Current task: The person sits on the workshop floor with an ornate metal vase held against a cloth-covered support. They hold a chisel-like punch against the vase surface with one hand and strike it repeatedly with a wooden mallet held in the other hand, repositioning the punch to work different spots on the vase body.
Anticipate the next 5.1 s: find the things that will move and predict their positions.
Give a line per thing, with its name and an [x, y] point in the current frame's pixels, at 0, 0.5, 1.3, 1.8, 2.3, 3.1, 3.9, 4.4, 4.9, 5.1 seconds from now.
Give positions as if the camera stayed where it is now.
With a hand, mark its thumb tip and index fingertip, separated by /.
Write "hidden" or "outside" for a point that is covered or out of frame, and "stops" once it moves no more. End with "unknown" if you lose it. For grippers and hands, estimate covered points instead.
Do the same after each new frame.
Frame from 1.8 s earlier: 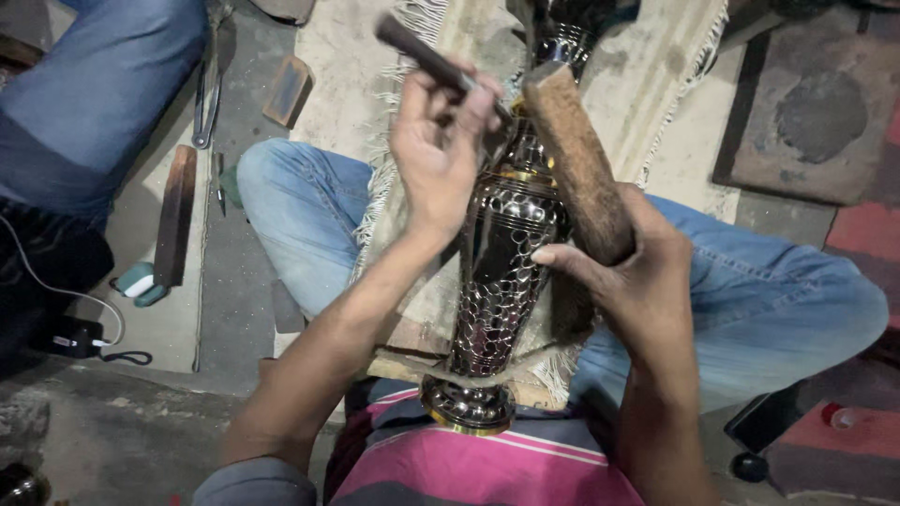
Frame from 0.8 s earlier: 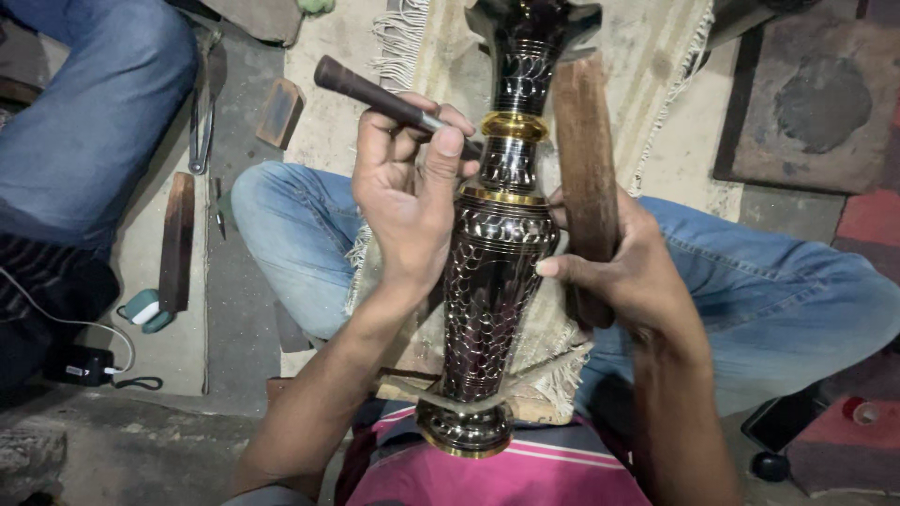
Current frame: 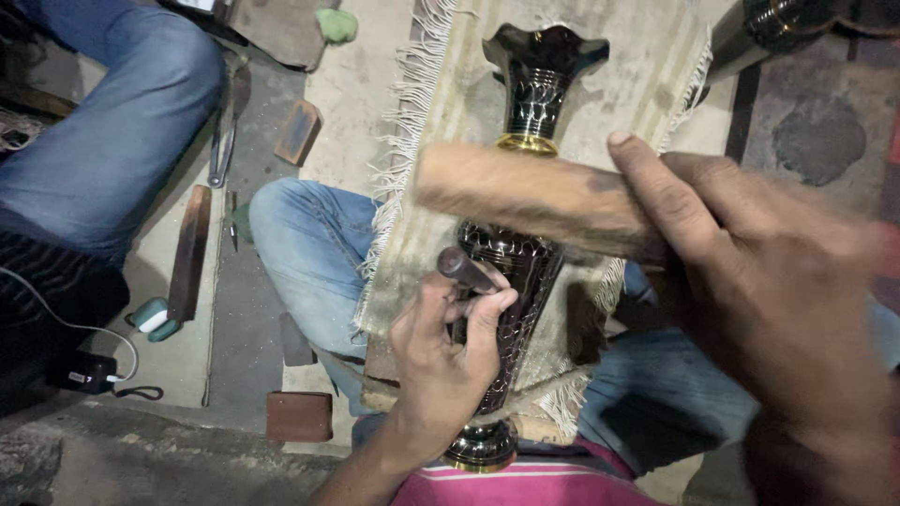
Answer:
dark-handled metal punch: [472, 274] [527, 263] [603, 291] [576, 287] [355, 231] [435, 208] [505, 200] [609, 303] [601, 335] [596, 341]
wooden stick mallet: [570, 207] [705, 215] [792, 267] [836, 266] [654, 236] [561, 205] [713, 304] [759, 342] [678, 385] [661, 390]
left hand: [501, 291]/[479, 280] [521, 293]/[537, 257] [555, 297]/[589, 280] [534, 298]/[567, 275] [416, 251]/[404, 232] [486, 213]/[480, 194] [511, 247]/[517, 197] [542, 289]/[624, 275] [553, 309]/[630, 326] [549, 312]/[623, 325]
right hand: [642, 243]/[626, 143] [721, 243]/[720, 159] [751, 282]/[855, 252] [782, 281]/[819, 259] [640, 294]/[668, 196] [529, 290]/[566, 242] [594, 300]/[644, 273] [643, 351]/[673, 337] [604, 379]/[643, 378] [605, 374]/[633, 378]

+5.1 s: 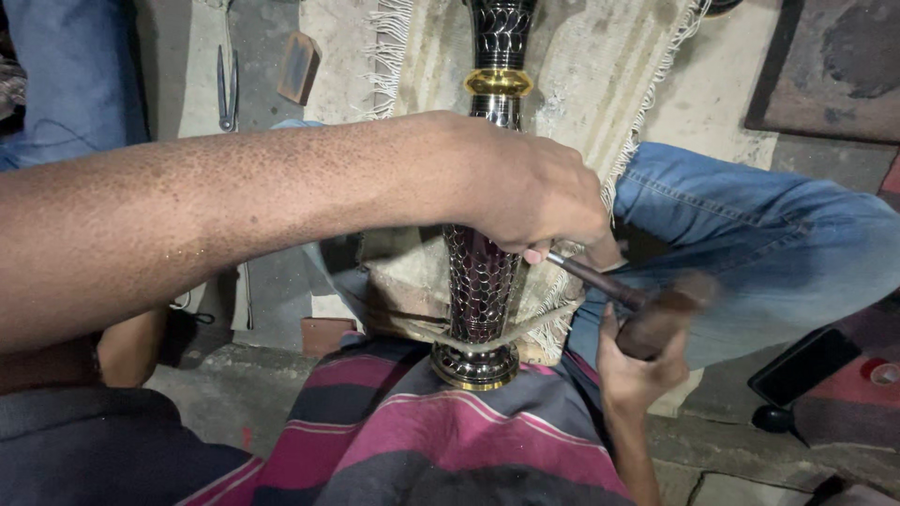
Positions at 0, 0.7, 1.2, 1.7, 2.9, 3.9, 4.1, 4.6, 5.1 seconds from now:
dark-handled metal punch: [588, 274] [579, 280] [579, 273] [580, 254] [492, 202] [440, 196] [423, 198] [456, 195] [481, 199]
wooden stick mallet: [664, 318] [655, 324] [778, 342] [760, 292] [643, 105] [535, 98] [515, 68] [581, 137] [766, 140]
left hand: [544, 247]/[615, 259] [540, 242]/[600, 268] [547, 243]/[601, 250] [514, 216]/[595, 221] [487, 223]/[482, 203] [457, 222]/[441, 200] [450, 222]/[433, 204] [458, 217]/[447, 195] [452, 222]/[470, 183]
right hand: [610, 302]/[637, 306] [632, 285]/[681, 284] [653, 287]/[693, 277] [679, 275]/[723, 265] [649, 174]/[696, 54] [628, 165]/[653, 69] [622, 165]/[642, 72] [653, 180]/[670, 94] [652, 209]/[680, 157]

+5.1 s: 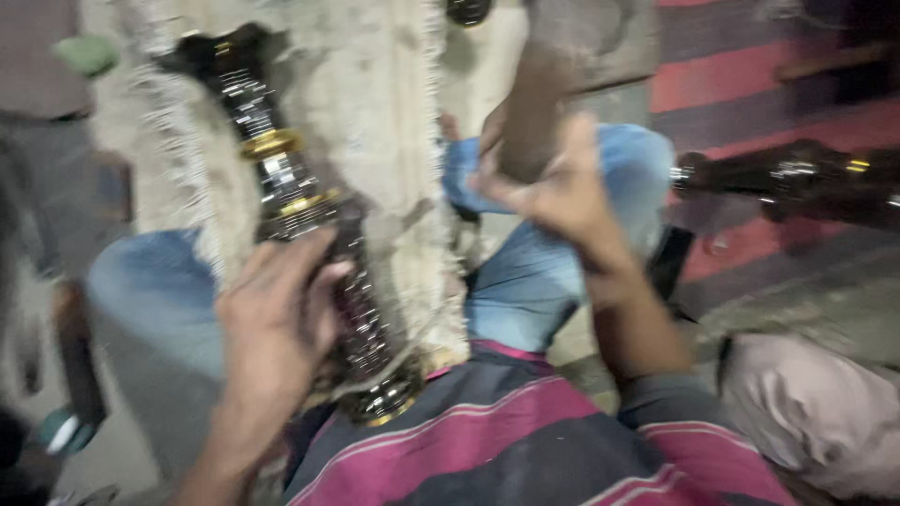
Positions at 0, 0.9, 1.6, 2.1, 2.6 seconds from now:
dark-handled metal punch: [342, 242] [378, 245] [416, 259] [423, 283] [429, 307]
wooden stick mallet: [536, 110] [504, 188] [524, 238] [605, 260] [556, 277]
left hand: [324, 273]/[323, 232] [341, 279]/[367, 238] [374, 279]/[398, 254] [372, 278]/[422, 259] [377, 297]/[417, 287]
right hand: [485, 193]/[484, 144] [504, 212]/[511, 189] [508, 241]/[530, 222] [512, 245]/[539, 234] [532, 245]/[551, 247]

